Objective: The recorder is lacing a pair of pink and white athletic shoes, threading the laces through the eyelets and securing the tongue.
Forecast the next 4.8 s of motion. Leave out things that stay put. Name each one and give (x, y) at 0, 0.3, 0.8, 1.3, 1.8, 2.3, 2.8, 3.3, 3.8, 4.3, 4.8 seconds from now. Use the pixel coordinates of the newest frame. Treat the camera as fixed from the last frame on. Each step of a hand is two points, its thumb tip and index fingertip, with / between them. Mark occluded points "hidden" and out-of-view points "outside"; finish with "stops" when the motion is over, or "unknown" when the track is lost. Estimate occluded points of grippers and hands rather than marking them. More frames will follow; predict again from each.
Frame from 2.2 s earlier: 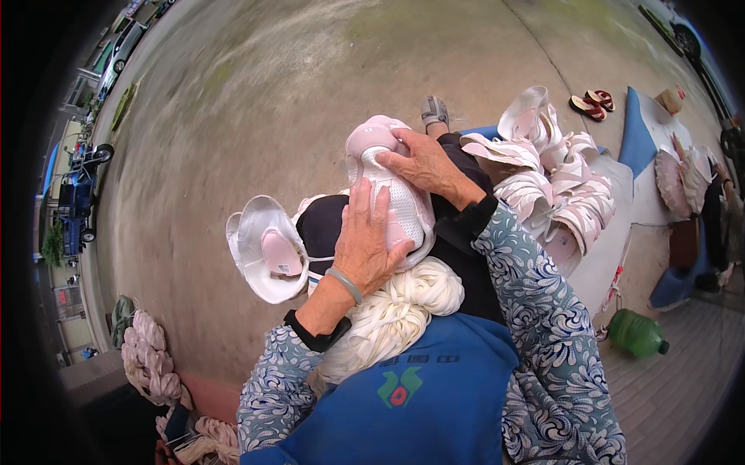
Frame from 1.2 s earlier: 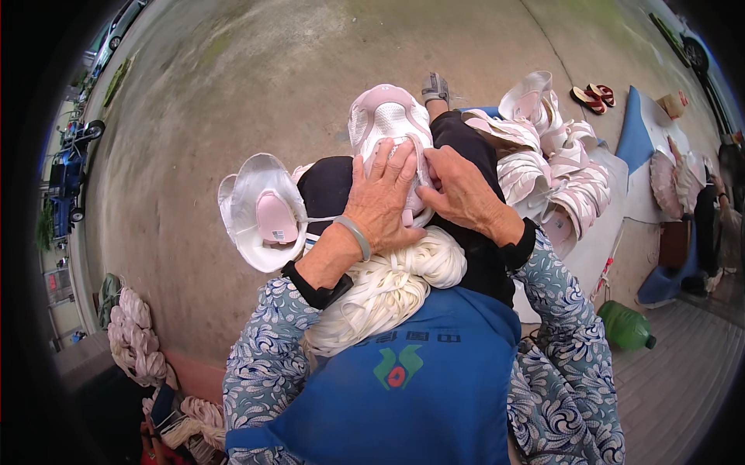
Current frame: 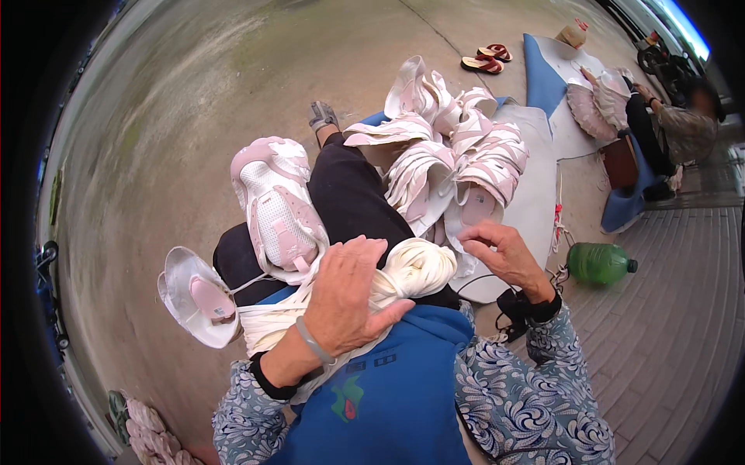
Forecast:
flat white shoelace: hidden hidden (448, 262) (435, 251) (580, 210) (275, 243) (323, 249) (413, 224) (334, 240) (334, 227) (283, 249)
bundle of white shoelaces: (349, 296) (355, 296) (354, 300) (356, 307) (352, 303) (349, 321) stops
left hand: (401, 305)/(384, 249) (408, 317)/(402, 258) (409, 311)/(404, 263) (416, 314)/(411, 261) (424, 307)/(417, 251) (278, 253)/(319, 204) (178, 227)/(197, 215) (271, 217)/(314, 224) (156, 244)/(191, 232) (144, 269)/(162, 253) (239, 307)/(258, 311)
right hand: (469, 252)/(462, 239) (452, 266)/(443, 259) (452, 265)/(446, 261) (443, 254)/(440, 247) (636, 133)/(631, 130) (331, 253)/(323, 248) (440, 232)/(439, 223) (518, 153)/(496, 175) (503, 161)/(497, 175) (574, 115)/(567, 118) (337, 186)/(333, 180)

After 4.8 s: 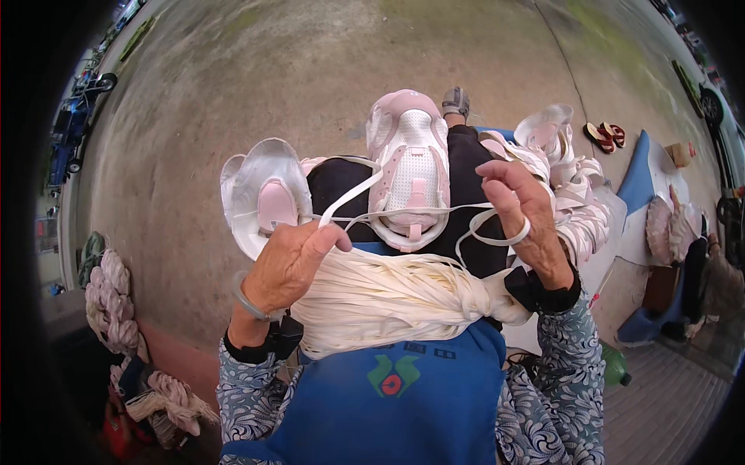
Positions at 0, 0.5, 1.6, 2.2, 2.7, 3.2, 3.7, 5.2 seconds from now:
flat white shoelace: (419, 210) (391, 251) (416, 238) (418, 243) (426, 236) (425, 158) stops
left hand: (339, 242)/(345, 253) (259, 240)/(259, 244) (402, 192)/(383, 175) (365, 172)/(360, 173) (403, 171)/(397, 155) (414, 167)/(412, 156) stops
right hand: (502, 185)/(490, 175) (533, 219)/(524, 196) (473, 248)/(474, 242) (444, 162)/(444, 154) (439, 172)/(439, 166) (439, 164)/(442, 159) (436, 163)/(440, 157) (438, 170)/(439, 161)

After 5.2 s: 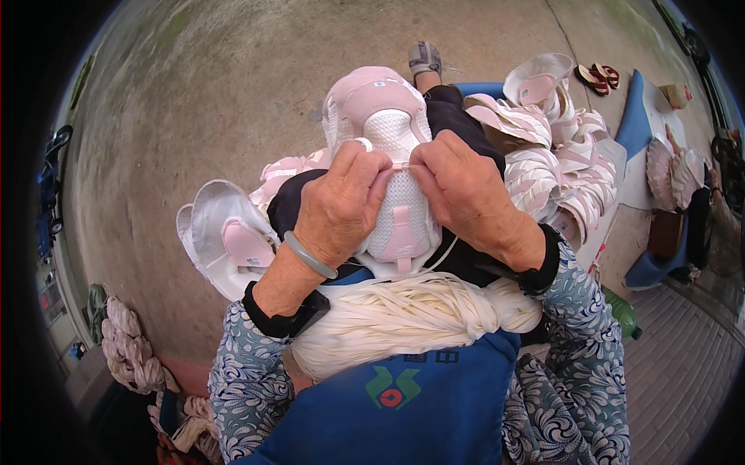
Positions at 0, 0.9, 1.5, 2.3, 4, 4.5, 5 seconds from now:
pink and white shoe upper: (393, 174) (392, 176) (381, 177) (360, 219) (384, 187) (386, 175) (383, 297)
flat white shoelace: (399, 166) (406, 168) (344, 198) (345, 278) (166, 300) (235, 307) (418, 303)
left hand: (388, 176)/(387, 164) (381, 177)/(378, 167) (327, 205)/(323, 203) (378, 381)/(383, 373) unknown
right hand: (424, 176)/(424, 166) (436, 175)/(438, 152) (386, 195)/(376, 181) (380, 271)/(366, 296) (450, 235)/(457, 216) (441, 264)/(444, 238) (460, 350)/(484, 321)

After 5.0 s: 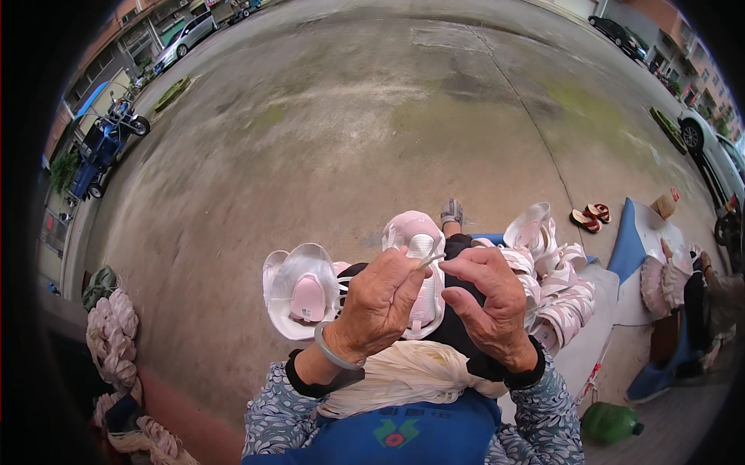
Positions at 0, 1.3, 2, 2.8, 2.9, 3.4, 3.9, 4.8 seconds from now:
flat white shoelace: (428, 260) (406, 265) (417, 267) (418, 267) (417, 268) (420, 266) stops
left hand: (417, 273)/(423, 267) (155, 248)/(162, 234) (388, 268)/(392, 261) (383, 263)/(386, 256) (375, 256)/(380, 246) (388, 278)/(389, 280) (394, 276)/(395, 271) (398, 264)/(399, 259)
right hand: (441, 292)/(447, 264) (707, 257)/(701, 255) (443, 279)/(442, 267) (461, 276)/(469, 261) (462, 293)/(467, 279) (457, 275)/(453, 259) (459, 296)/(461, 293) (450, 267)/(452, 266)

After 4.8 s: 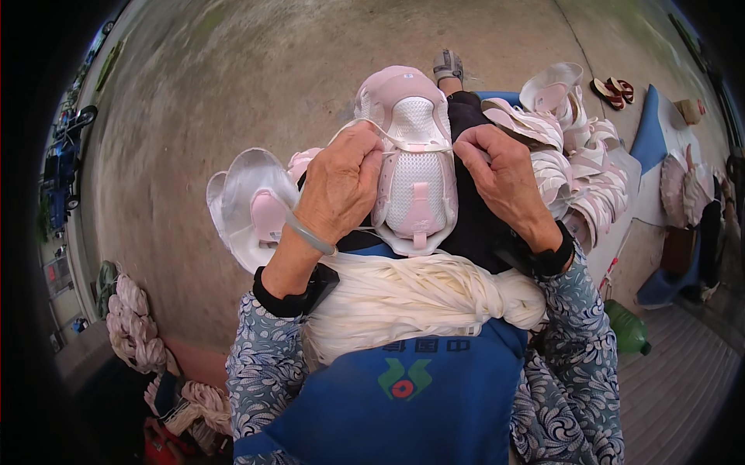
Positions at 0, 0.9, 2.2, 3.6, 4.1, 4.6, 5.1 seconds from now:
flat white shoelace: (417, 148) (418, 147) (418, 149) (430, 149) (422, 163) (403, 150) (397, 150)
left hand: (376, 153)/(376, 144) (387, 143)/(381, 145) (394, 152)/(384, 145) (422, 170)/(414, 164) (389, 181)/(388, 143) (385, 161)/(389, 135) (385, 160)/(393, 146)
right hand: (459, 149)/(462, 145) (456, 140)/(462, 141) (443, 149)/(451, 144) (449, 182)/(447, 147) (386, 266)/(387, 255) (400, 167)/(416, 165) (397, 162)/(413, 162)

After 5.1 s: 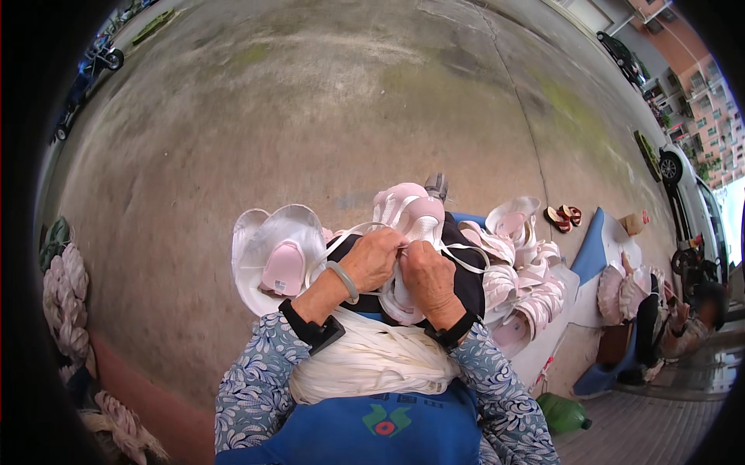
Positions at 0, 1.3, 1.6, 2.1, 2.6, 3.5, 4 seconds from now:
pink and white shoe upper: (413, 246) (435, 264) (435, 264) (429, 254) (424, 252) (417, 250) (416, 251)
flat white shoelace: (405, 244) (449, 313) (449, 311) (421, 305) (417, 297) (404, 290) (410, 288)
left hand: (396, 249)/(403, 241) (463, 334)/(459, 352) (467, 408)/(460, 409) (406, 242)/(402, 237) (403, 238)/(401, 241) (412, 272)/(418, 284) (410, 285)/(417, 301)
right hand: (402, 253)/(413, 256) (486, 332)/(475, 354) (444, 302)/(428, 313) (421, 324)/(412, 338) (416, 318)/(402, 329) (439, 326)/(437, 321) (438, 257)/(440, 252)

